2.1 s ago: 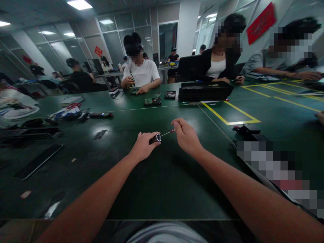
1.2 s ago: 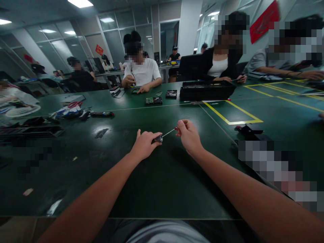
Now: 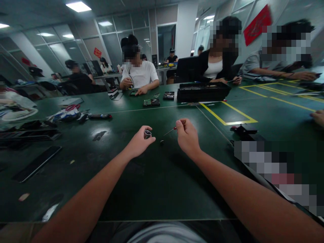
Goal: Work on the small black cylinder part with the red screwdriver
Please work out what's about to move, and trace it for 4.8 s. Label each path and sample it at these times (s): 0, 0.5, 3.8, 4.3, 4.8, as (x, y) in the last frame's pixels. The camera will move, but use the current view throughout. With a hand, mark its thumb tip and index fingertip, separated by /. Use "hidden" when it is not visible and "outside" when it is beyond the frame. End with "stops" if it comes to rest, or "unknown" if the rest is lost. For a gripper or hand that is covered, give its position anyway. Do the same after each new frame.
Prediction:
small black cylinder part: (147, 134) (157, 141) hidden hidden hidden
small black cylinder part: hidden hidden hidden (49, 151) (132, 131)
left hand: (154, 137)/(152, 130) (163, 146)/(162, 141) unknown

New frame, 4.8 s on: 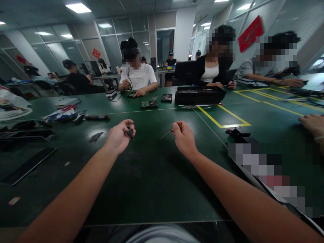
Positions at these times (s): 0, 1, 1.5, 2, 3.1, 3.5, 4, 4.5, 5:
red screwdriver: (172, 130) (167, 130) (167, 131) (166, 133) (167, 135) (168, 135) (173, 133) (170, 131) (168, 132)
small black cylinder part: (130, 133) (150, 137) stops
left hand: (129, 131)/(131, 123) (153, 141)/(154, 130) (154, 141)/(156, 132) stops
right hand: (174, 122)/(172, 128) (171, 126)/(170, 127) (169, 127)/(168, 127) (165, 127)/(170, 136) (168, 127)/(164, 126) (170, 126)/(166, 128) (180, 123)/(176, 129) (174, 123)/(171, 127) (169, 127)/(167, 129)

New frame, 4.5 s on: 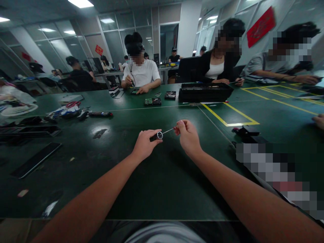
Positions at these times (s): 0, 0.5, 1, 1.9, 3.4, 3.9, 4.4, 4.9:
right hand: (179, 120)/(176, 124) (174, 124)/(172, 127) (175, 126)/(170, 122) (181, 121)/(178, 126) (176, 123)/(172, 127) (183, 118)/(181, 126) (179, 121)/(176, 124) (173, 122)/(177, 129)

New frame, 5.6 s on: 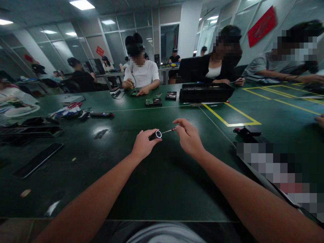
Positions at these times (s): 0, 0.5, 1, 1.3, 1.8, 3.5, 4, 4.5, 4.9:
red screwdriver: (173, 130) (173, 127) (179, 127) (183, 121) (185, 121) (180, 125) (180, 125) (180, 124) (184, 124)
small black cylinder part: (156, 136) (156, 135) (155, 134) (155, 131) (173, 138) hidden hidden hidden hidden
left hand: (160, 139)/(160, 131) (160, 138)/(161, 129) (160, 137)/(160, 127) (159, 133)/(159, 126) (178, 142)/(177, 136) unknown
right hand: (177, 124)/(172, 125) (178, 121)/(177, 124) (186, 119)/(183, 124) (193, 115)/(189, 119) (194, 114)/(190, 118) (187, 118)/(184, 121) (186, 118)/(183, 121) (185, 119)/(183, 121) (188, 115)/(186, 122)

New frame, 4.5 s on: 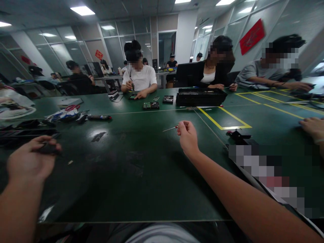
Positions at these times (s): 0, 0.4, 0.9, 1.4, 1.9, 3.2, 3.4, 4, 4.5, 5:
red screwdriver: (176, 128) (179, 127) (180, 127) (180, 128) (175, 130) (170, 130) (172, 128) (171, 132) stops
small black cylinder part: hidden (152, 135) (165, 138) (163, 138) (162, 138) (156, 139) (159, 142) (160, 143) (158, 141) (157, 140)
right hand: (180, 122)/(178, 124) (182, 119)/(181, 125) (186, 119)/(184, 124) (182, 121)/(182, 125) (175, 129)/(174, 127) (171, 129)/(170, 122) (169, 124)/(170, 123) (171, 123)/(170, 124) (175, 126)/(172, 124) (173, 127)/(170, 124)

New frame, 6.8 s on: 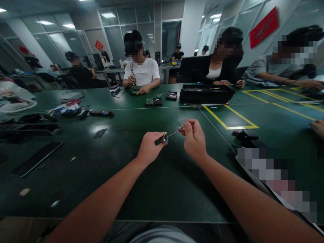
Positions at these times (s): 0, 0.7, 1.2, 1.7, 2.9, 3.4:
right hand: (187, 123)/(184, 126) (184, 124)/(183, 126) (185, 123)/(183, 126) (179, 127)/(179, 129) (182, 125)/(181, 127) (183, 124)/(183, 127)

